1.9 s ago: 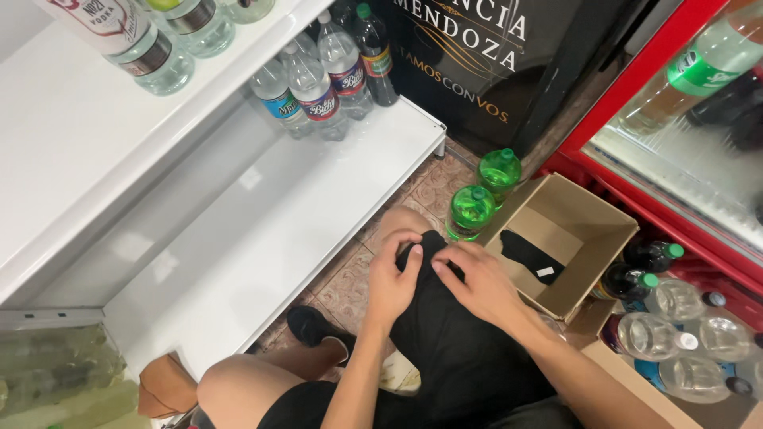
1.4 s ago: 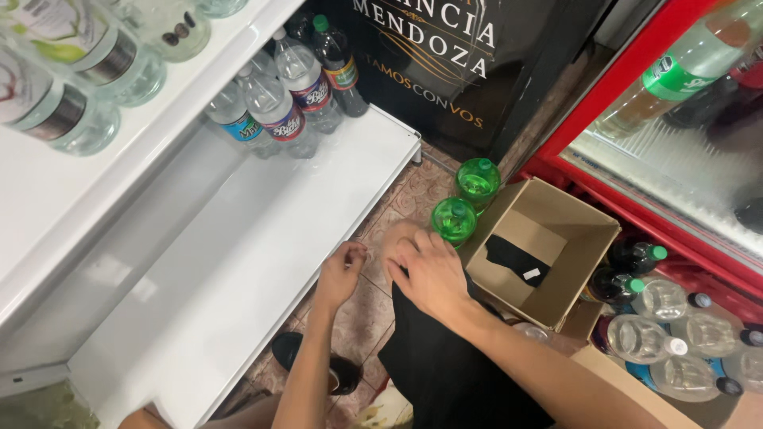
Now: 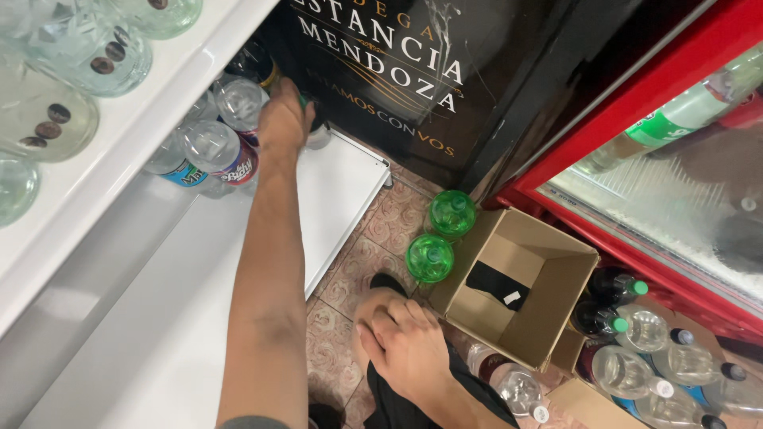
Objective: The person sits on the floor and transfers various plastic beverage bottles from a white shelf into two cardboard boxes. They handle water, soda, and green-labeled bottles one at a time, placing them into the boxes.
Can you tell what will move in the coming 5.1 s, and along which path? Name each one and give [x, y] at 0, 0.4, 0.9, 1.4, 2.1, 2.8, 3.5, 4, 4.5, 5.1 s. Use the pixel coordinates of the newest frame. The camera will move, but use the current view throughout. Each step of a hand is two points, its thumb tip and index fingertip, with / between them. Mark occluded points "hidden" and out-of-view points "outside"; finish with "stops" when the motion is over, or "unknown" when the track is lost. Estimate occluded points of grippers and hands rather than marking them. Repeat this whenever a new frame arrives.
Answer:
dark soda bottle with green cap: [311, 124] [317, 180] [333, 311] outside outside [617, 373] [575, 350] stops
left hand: [315, 105]/[291, 92] [300, 144]/[272, 147] [322, 258]/[301, 247] [464, 385]/[416, 341] [442, 408]/[440, 402] [439, 412]/[442, 411] [435, 413]/[439, 414] [438, 417]/[442, 418] [424, 425]/[431, 425] [253, 275]/[247, 272]
right hand: [360, 334]/[381, 331] [369, 336]/[388, 337] [369, 348]/[388, 322] [426, 373]/[432, 323] outside [640, 367]/[665, 400] [576, 347]/[596, 367] [574, 353]/[600, 363] [497, 357]/[505, 341] [366, 345]/[385, 342]

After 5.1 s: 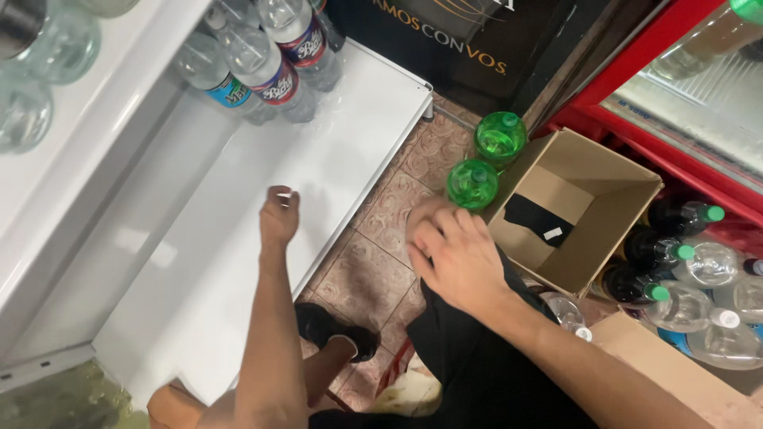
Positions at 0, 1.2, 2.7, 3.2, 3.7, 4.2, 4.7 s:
clear water bottle with blue label and black cap: [224, 86] [239, 117] [273, 227] [379, 211] outside outside outside
left hand: [297, 197]/[291, 194] [223, 130]/[187, 111] [261, 200]/[237, 206] [390, 199]/[360, 171] [674, 401]/[636, 334] [560, 354]/[558, 323] [488, 327]/[493, 317]
right hand: [410, 254]/[429, 253] [395, 249]/[418, 252] [373, 272]/[394, 272] [391, 274]/[411, 244] [617, 421]/[638, 371] outside outside

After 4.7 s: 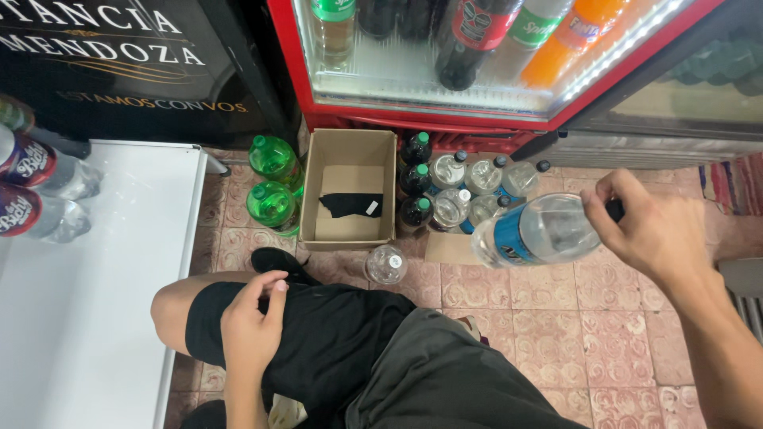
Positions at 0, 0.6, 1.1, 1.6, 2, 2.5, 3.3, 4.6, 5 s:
clear water bottle with blue label and black cap: [540, 231] [563, 209] [526, 218] [527, 216] [522, 217] stops
clear bottle with purple-red label and white cap: [21, 212] [21, 212] [21, 212] [21, 212] [21, 212] [21, 212] [21, 212] [16, 212] [43, 202]
left hand: [281, 291]/[286, 282] [292, 288]/[298, 282] [291, 293]/[296, 286] [290, 293]/[296, 287] [294, 289]/[299, 283] [296, 288]/[302, 282] [176, 329]/[189, 317] outside outside
right hand: [590, 204]/[610, 207] [601, 177]/[614, 186] [545, 210]/[560, 217] [548, 203]/[569, 203] [546, 211]/[557, 211] [478, 206]/[484, 198] [203, 311]/[214, 305] [183, 273]/[200, 267] [182, 279]/[197, 271]

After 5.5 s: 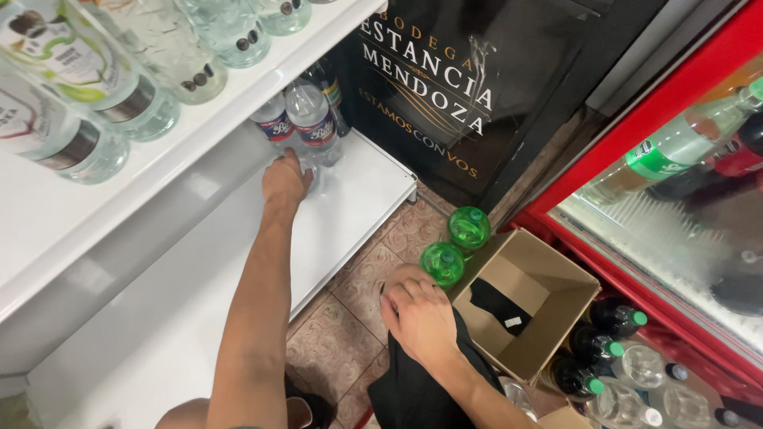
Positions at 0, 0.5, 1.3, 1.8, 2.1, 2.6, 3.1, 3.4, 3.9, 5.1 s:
clear bottle with purple-red label and white cap: [304, 181] [310, 246] [410, 286] outside outside outside outside outside [573, 428] [568, 420]
left hand: [313, 174]/[291, 161] [302, 211]/[286, 211] [418, 243]/[403, 233] outside/[729, 422] outside [461, 390]/[461, 381] [437, 380]/[441, 379] [437, 382]/[442, 381] [440, 381]/[444, 382] [450, 388]/[454, 388]
right hand: [385, 303]/[395, 309] [359, 332]/[372, 335] [398, 335]/[431, 240] outside/[605, 389] outside outside outside [572, 420]/[581, 416] [568, 424]/[579, 413] [560, 409]/[588, 419]

